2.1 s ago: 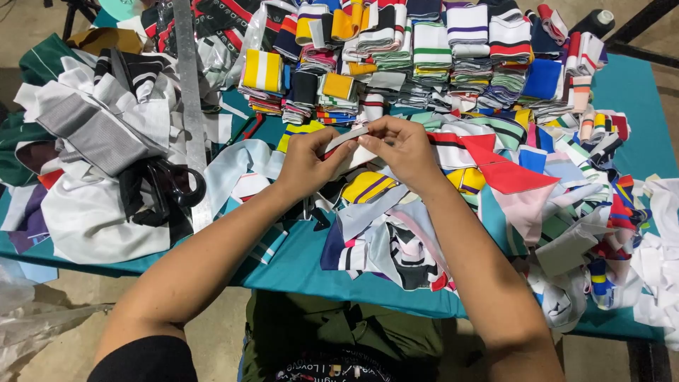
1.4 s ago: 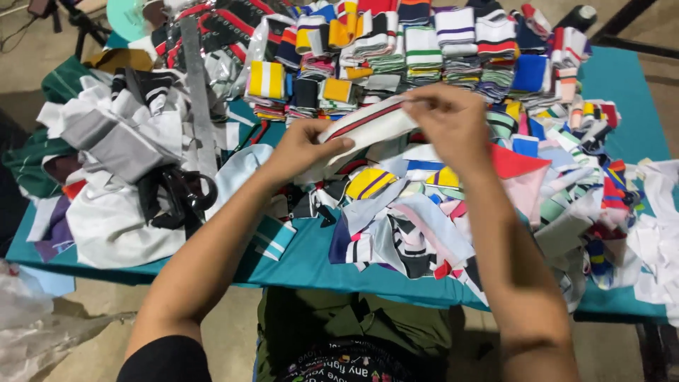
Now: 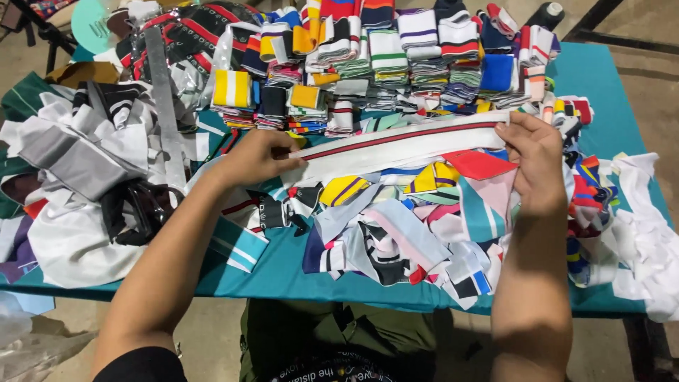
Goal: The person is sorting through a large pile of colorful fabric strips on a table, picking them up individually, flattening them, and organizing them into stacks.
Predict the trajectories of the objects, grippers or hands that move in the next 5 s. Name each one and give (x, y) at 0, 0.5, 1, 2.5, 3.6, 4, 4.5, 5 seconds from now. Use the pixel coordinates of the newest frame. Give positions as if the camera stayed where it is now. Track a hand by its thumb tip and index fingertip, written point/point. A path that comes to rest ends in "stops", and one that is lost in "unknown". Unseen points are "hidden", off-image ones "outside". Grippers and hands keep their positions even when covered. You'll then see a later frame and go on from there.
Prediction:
white fabric strip with red and black stripe: (397, 147) (404, 141) (402, 136) (310, 155) (314, 158) stops
left hand: (303, 164)/(301, 161) (295, 157)/(285, 152) (290, 153)/(294, 146) (305, 140)/(304, 138) (310, 149)/(313, 143) (305, 146)/(311, 139) (303, 147)/(307, 141) (299, 142)/(308, 134)
right hand: (497, 125)/(505, 112) (526, 116)/(534, 111) (517, 115)/(525, 112) (313, 145)/(314, 138) (351, 154)/(362, 133) (359, 135)/(354, 122) (360, 132)/(343, 128) (331, 133)/(334, 145)

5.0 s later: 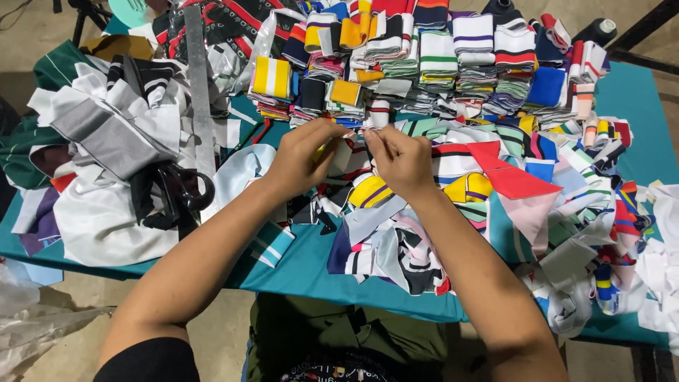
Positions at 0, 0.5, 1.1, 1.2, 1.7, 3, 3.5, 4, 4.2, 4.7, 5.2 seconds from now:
white fabric strip with red and black stripe: (353, 155) (364, 163) (347, 147) (347, 150) (348, 134) (354, 151) (353, 142) (345, 146) (348, 146) (370, 150) (342, 171)
left hand: (337, 141)/(349, 134) (356, 162)/(367, 159) (315, 121)/(326, 106) (320, 124)/(332, 113) (320, 129)/(328, 117) (332, 160)/(339, 151) (319, 140)/(322, 138) (314, 145)/(320, 136) (314, 147)/(321, 139) (338, 174)/(357, 164) (341, 137)/(348, 169)
right hand: (369, 134)/(369, 146) (353, 166)/(342, 141) (347, 157)/(353, 146) (348, 160)/(350, 151) (382, 136)/(377, 133) (382, 153)/(373, 141) (385, 146)/(373, 134) (376, 142)/(366, 135) (378, 147)/(369, 137) (399, 127)/(402, 114) (352, 156)/(346, 153)

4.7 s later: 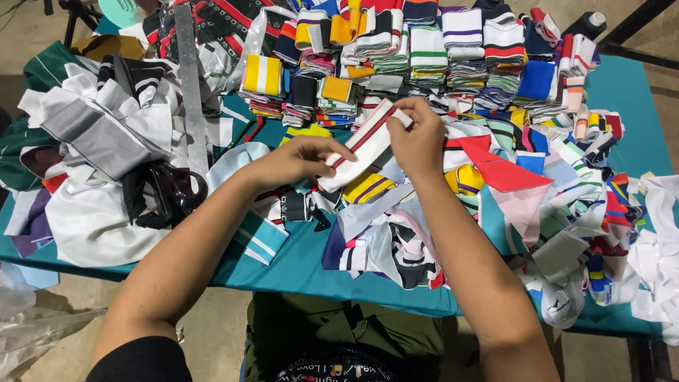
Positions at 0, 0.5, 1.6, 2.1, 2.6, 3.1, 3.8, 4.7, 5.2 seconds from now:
white fabric strip with red and black stripe: (363, 145) (336, 167) (344, 153) (344, 150) (344, 144) (348, 157) (346, 149) (353, 141) (355, 146)
left hand: (331, 170)/(350, 159) (334, 133)/(342, 165) (332, 157)/(337, 149) (332, 157)/(330, 150) (325, 153)/(330, 143) (333, 163)/(344, 144) (329, 157)/(334, 150) (340, 161)/(337, 129) (343, 157)/(349, 138)
right hand: (392, 122)/(394, 109) (345, 152)/(339, 148) (356, 151)/(356, 153) (358, 154)/(359, 150) (359, 149)/(359, 139) (355, 158)/(351, 149) (365, 151)/(356, 143) (365, 138)/(358, 132) (373, 136)/(364, 129)

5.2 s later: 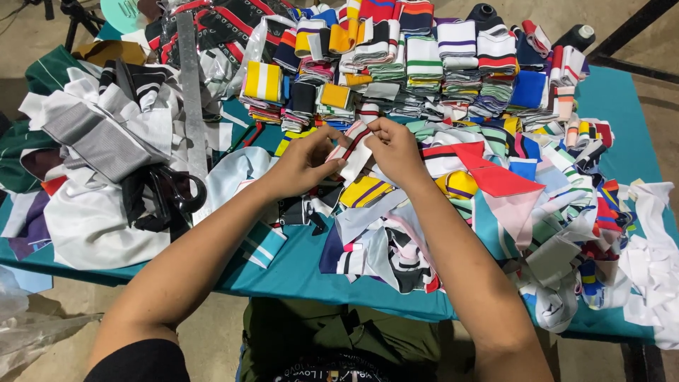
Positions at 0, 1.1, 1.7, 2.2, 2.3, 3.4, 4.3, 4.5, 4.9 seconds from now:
left hand: (340, 161)/(346, 143) (342, 152)/(352, 141) (344, 157)/(350, 155) (340, 152)/(349, 153) (336, 138)/(348, 151) (340, 160)/(344, 165) (342, 166)/(347, 162) (340, 165)/(344, 159) (338, 157)/(341, 150)
right hand: (370, 141)/(361, 134) (356, 134)/(348, 131) (366, 128)/(362, 125) (348, 141)/(345, 136) (345, 147)/(342, 142) (354, 156)/(344, 145) (351, 159)/(350, 158) (348, 159)/(347, 157) (349, 154)/(350, 152)

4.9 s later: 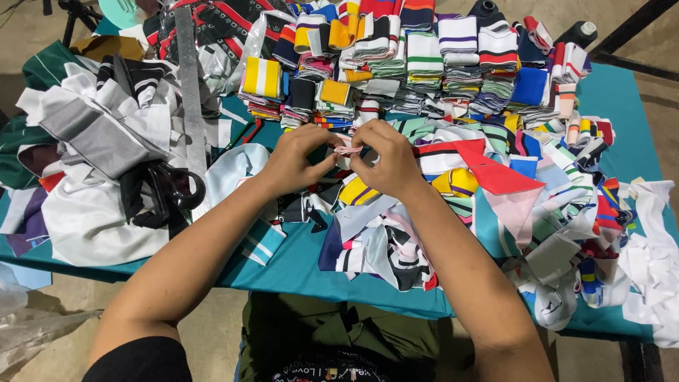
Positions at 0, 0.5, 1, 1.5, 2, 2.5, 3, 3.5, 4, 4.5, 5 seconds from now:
left hand: (338, 154)/(340, 147) (339, 157)/(343, 149) (338, 162)/(343, 152) (338, 151)/(341, 143) (338, 144)/(346, 132) (339, 144)/(348, 127) (336, 143)/(348, 133) stops
right hand: (348, 152)/(350, 149) (344, 156)/(343, 150) (345, 157)/(339, 139) (347, 152)/(343, 139) (348, 147)/(344, 137) (347, 141)/(344, 135) (350, 140)/(346, 139) (348, 141)/(347, 140) (349, 140)/(347, 139) stops

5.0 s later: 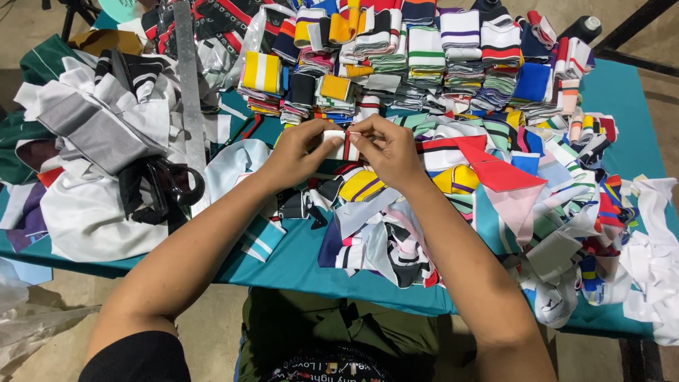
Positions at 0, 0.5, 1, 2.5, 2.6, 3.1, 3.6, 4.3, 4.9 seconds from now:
white fabric strip with red and black stripe: (343, 145) (340, 155) (339, 157) (342, 135) (341, 135) (337, 137) (333, 136) (337, 133) (345, 126)
left hand: (339, 138)/(345, 132) (337, 133)/(344, 135) (336, 140)/(342, 141) (342, 142)/(339, 145) (342, 139)/(341, 141) (341, 127)/(331, 152) (334, 133)/(328, 142) (324, 140)/(325, 142) (308, 147)/(302, 151)
right hand: (354, 132)/(349, 131) (348, 140)/(341, 139) (343, 146)/(340, 141) (350, 133)/(347, 128) (348, 135)/(343, 129) (346, 141)/(341, 133) (345, 142)/(339, 132) (350, 135)/(346, 121) (357, 128)/(355, 111)

